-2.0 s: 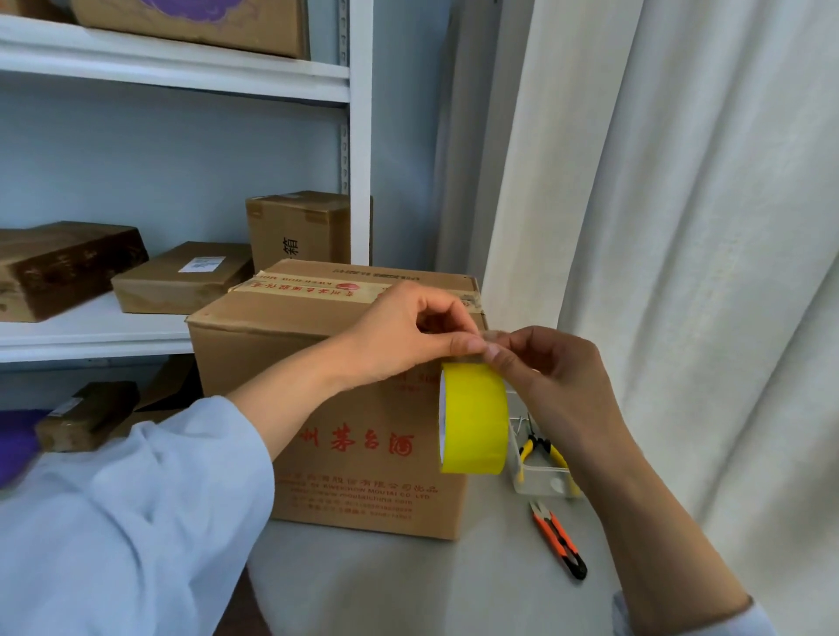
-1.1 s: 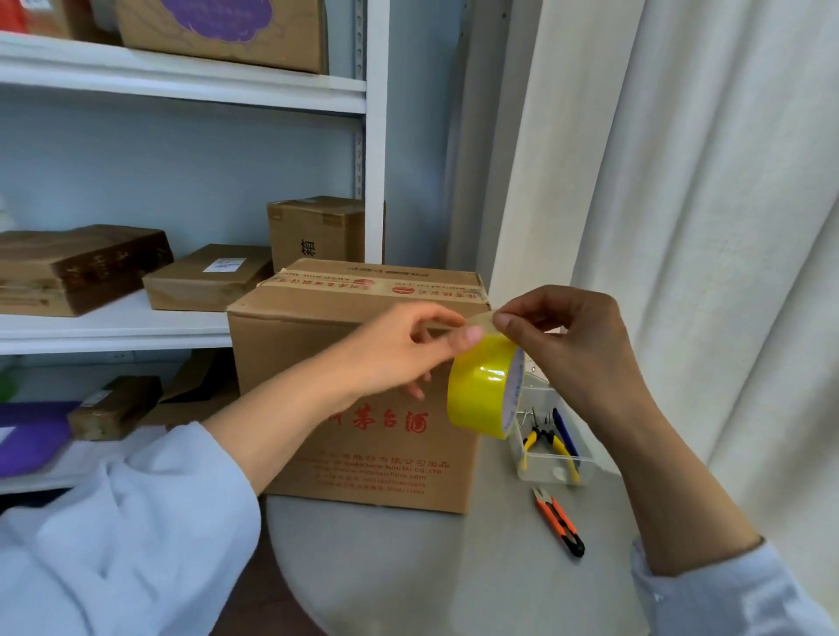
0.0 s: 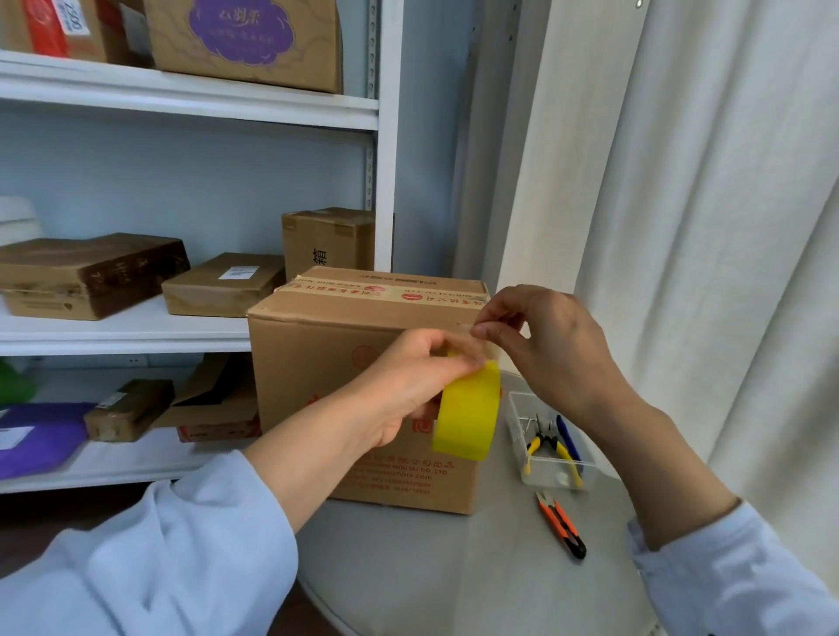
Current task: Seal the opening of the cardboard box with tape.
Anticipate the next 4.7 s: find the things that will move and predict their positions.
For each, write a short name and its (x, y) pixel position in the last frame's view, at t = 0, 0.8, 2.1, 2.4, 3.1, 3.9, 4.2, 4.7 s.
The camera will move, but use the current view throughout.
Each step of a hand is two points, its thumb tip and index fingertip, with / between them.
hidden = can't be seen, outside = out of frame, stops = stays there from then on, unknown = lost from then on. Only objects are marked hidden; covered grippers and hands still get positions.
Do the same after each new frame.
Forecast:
yellow tape roll: (467, 408) (490, 416) (478, 400) (482, 399) (480, 399) (487, 397) (486, 398) (477, 401)
left hand: (491, 354)/(492, 351) (493, 352)/(503, 361) (495, 337)/(493, 346) (489, 340)/(492, 348) (492, 338)/(485, 353) (484, 330)/(494, 347) (484, 333)/(492, 350) (480, 336)/(490, 356)
right hand: (476, 321)/(476, 326) (476, 305)/(479, 310) (478, 298)/(482, 300) (474, 305)/(474, 309) (482, 316)/(482, 322) (478, 318)/(477, 314) (464, 315)/(470, 318) (461, 320)/(464, 322)

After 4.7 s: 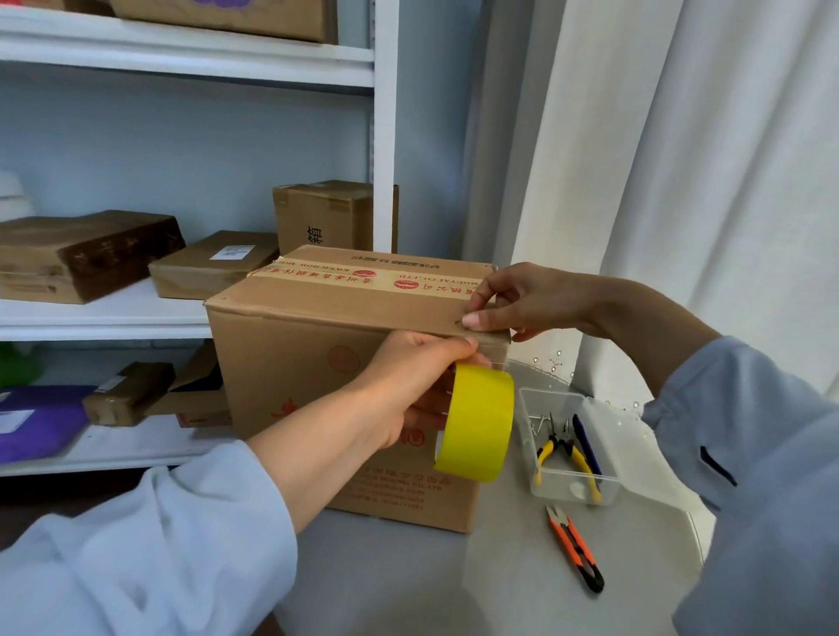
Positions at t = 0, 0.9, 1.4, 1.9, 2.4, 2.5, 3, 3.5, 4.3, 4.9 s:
yellow tape roll: (476, 422) (493, 435) (477, 421) (472, 425) (472, 425) (472, 425) (478, 426) (478, 424) (464, 429) (460, 427)
orange and black snips: (575, 548) (575, 548) (575, 548) (584, 563) (550, 503) (547, 467) (520, 322) (564, 315) (559, 356) (541, 352)
left hand: (482, 339)/(494, 362) (515, 364)/(517, 374) (406, 337)/(411, 356) (480, 489)/(497, 485) (395, 447)/(413, 443) (386, 406)/(398, 405) (499, 373)/(487, 362) (492, 356)/(501, 366) (486, 357)/(489, 367) (494, 364)/(480, 359)
right hand: (460, 316)/(465, 317) (513, 333)/(503, 326) (514, 383)/(509, 385) (566, 524)/(573, 515) (530, 494)/(533, 499) (527, 459)/(530, 466) (501, 308)/(497, 309) (527, 301)/(507, 325) (520, 340)/(513, 379) (499, 348)/(497, 376)

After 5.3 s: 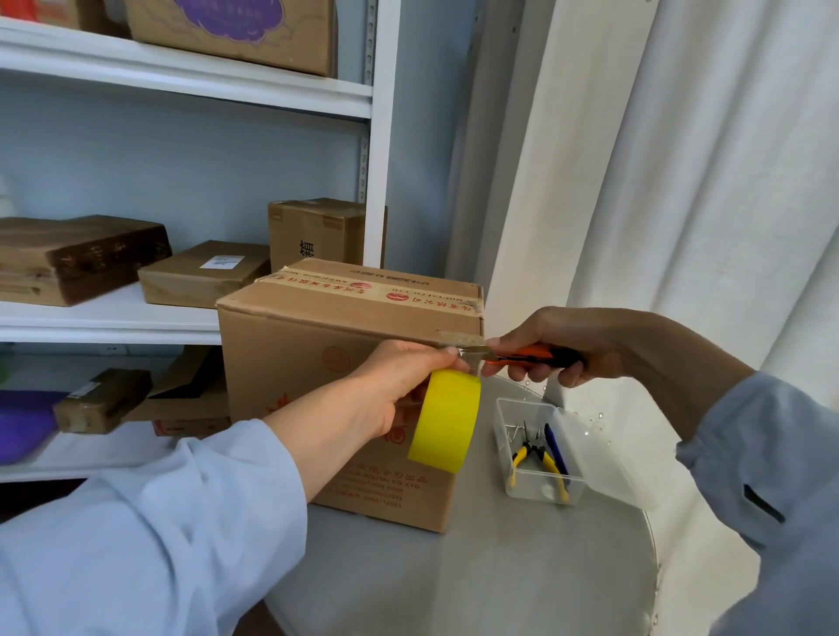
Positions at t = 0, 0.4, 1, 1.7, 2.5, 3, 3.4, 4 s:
yellow tape roll: (446, 420) (444, 417) (391, 440) (392, 439) (353, 396) (269, 397) (258, 372) (275, 404)
orange and black snips: (524, 354) (485, 322) (483, 321) (473, 314) (422, 303) (414, 304) (418, 304) (412, 299)
left hand: (462, 352)/(469, 366) (460, 350)/(464, 355) (423, 372)/(430, 392) (445, 376)/(441, 383) (379, 327)/(386, 343) (317, 335)/(317, 356) (313, 309)/(307, 338) (323, 313)/(323, 348)
right hand: (486, 350)/(488, 381) (445, 334)/(458, 334) (447, 339)/(453, 344) (450, 325)/(446, 327) (422, 313)/(425, 291) (413, 312)/(432, 277) (419, 333)/(427, 301) (421, 307)/(427, 282)

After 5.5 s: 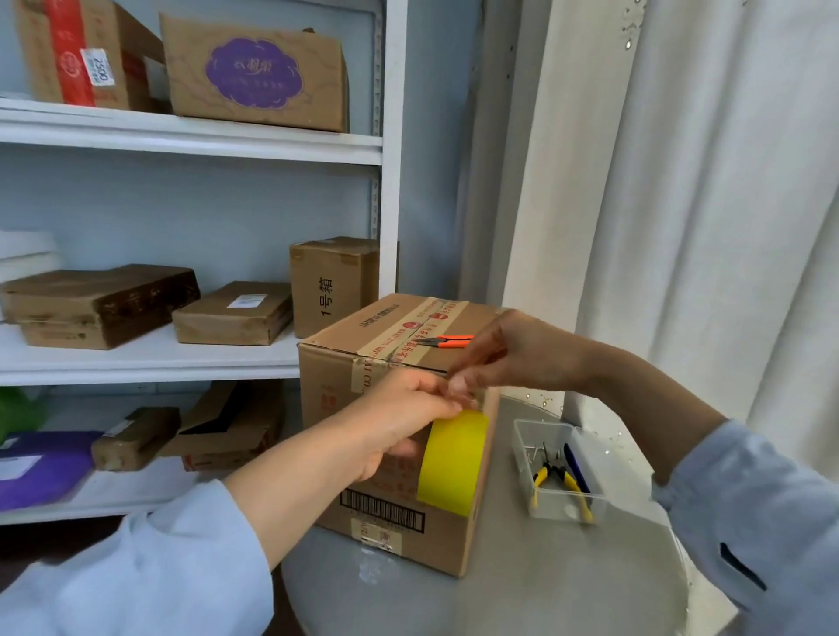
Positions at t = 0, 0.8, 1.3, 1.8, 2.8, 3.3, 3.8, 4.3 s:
yellow tape roll: (454, 462) (438, 432) (456, 438) (426, 461) (436, 468) (436, 473) stops
left hand: (463, 404)/(477, 399) (453, 387)/(448, 371) (471, 392)/(464, 372) (445, 411)/(456, 389) (466, 384)/(468, 406) (466, 388)/(466, 413) stops
right hand: (449, 380)/(442, 379) (427, 350)/(432, 351) (439, 331)/(444, 335) (442, 328)/(447, 334) (463, 350)/(469, 359) (459, 358)/(467, 362) (461, 341)/(471, 353) (473, 364)/(465, 362)

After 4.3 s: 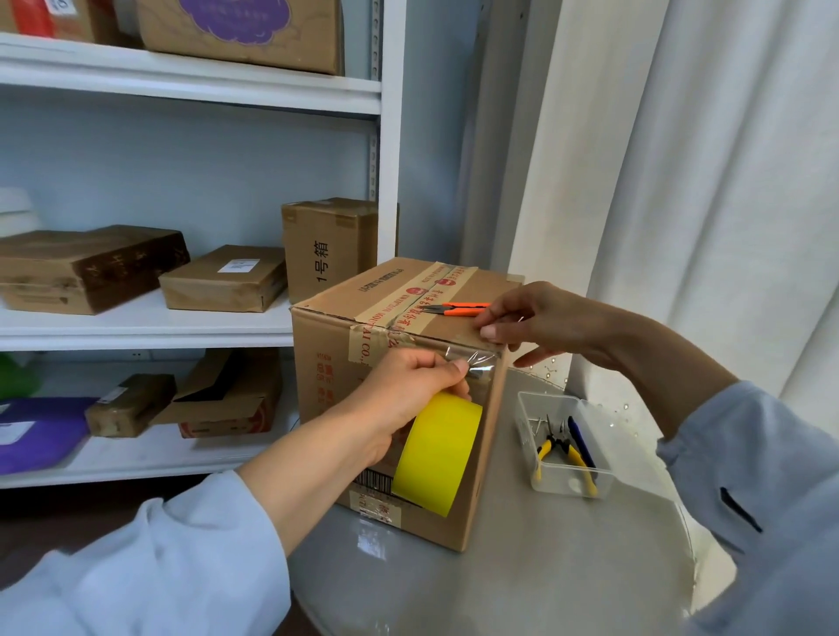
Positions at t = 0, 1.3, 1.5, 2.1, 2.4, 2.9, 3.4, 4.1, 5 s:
yellow tape roll: (437, 452) (434, 443) (429, 449) (431, 439) (431, 443) (427, 447) (420, 446) (418, 442) (358, 438)
orange and black snips: (461, 309) (520, 340) (516, 355) (553, 366) (559, 389) (522, 375) (519, 369) (450, 318) (460, 349)
left hand: (470, 361)/(471, 390) (488, 372)/(461, 382) (472, 378)/(455, 393) (466, 360)/(471, 370) (463, 361)/(469, 372) (462, 363)/(466, 373) (462, 363)/(464, 373) (454, 355)/(464, 370) (381, 364)/(387, 375)
right hand: (479, 333)/(470, 330) (497, 315)/(484, 333) (489, 334)/(488, 351) (520, 349)/(510, 376) (526, 373)/(517, 406) (495, 359)/(485, 391) (490, 356)/(488, 384) (450, 305)/(450, 316) (442, 342)/(444, 324)

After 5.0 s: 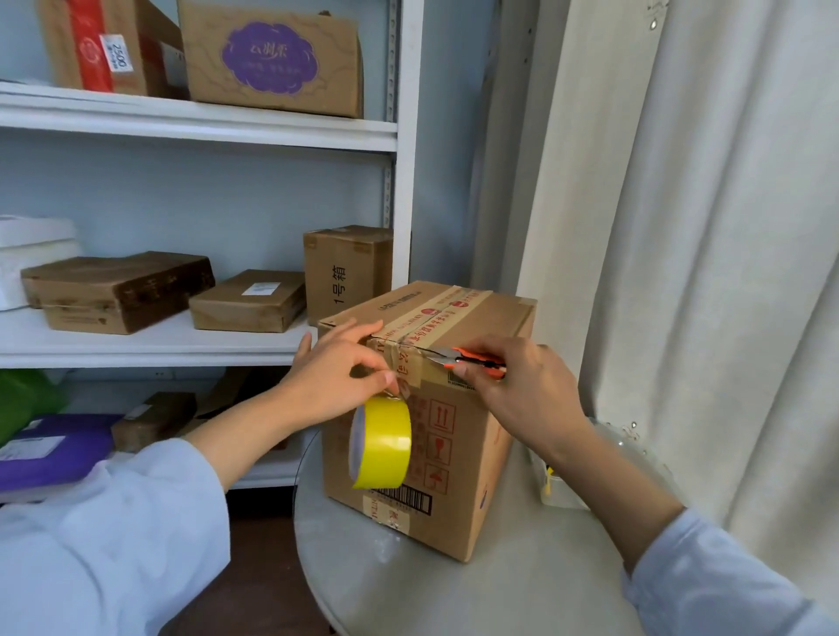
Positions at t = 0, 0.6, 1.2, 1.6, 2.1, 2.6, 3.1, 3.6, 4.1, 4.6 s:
yellow tape roll: (380, 443) (404, 445) (464, 432) (428, 428) (437, 415) (459, 446) (478, 428) (473, 454) (434, 435) (438, 449)
orange and black snips: (472, 362) (518, 347) (484, 312) (462, 323) stops
large cardboard box with red lettering: (423, 414) (431, 409) (422, 419) (420, 412) (403, 415) stops
left hand: (400, 376)/(406, 386) (411, 366)/(420, 377) (469, 360)/(476, 384) (446, 351)/(445, 379) (437, 346)/(444, 375) (445, 381)/(479, 404) (478, 349)/(496, 377) (495, 389)/(485, 388) (490, 384)/(493, 371) (483, 380)/(480, 368)
right hand: (455, 357)/(457, 341) (499, 351)/(491, 345) (477, 311)/(484, 323) (465, 321)/(458, 316) (483, 297)/(480, 276) (462, 387)/(470, 326) (507, 306)/(494, 320) (469, 360)/(468, 361) (478, 337)/(472, 340) (473, 341)/(465, 339)

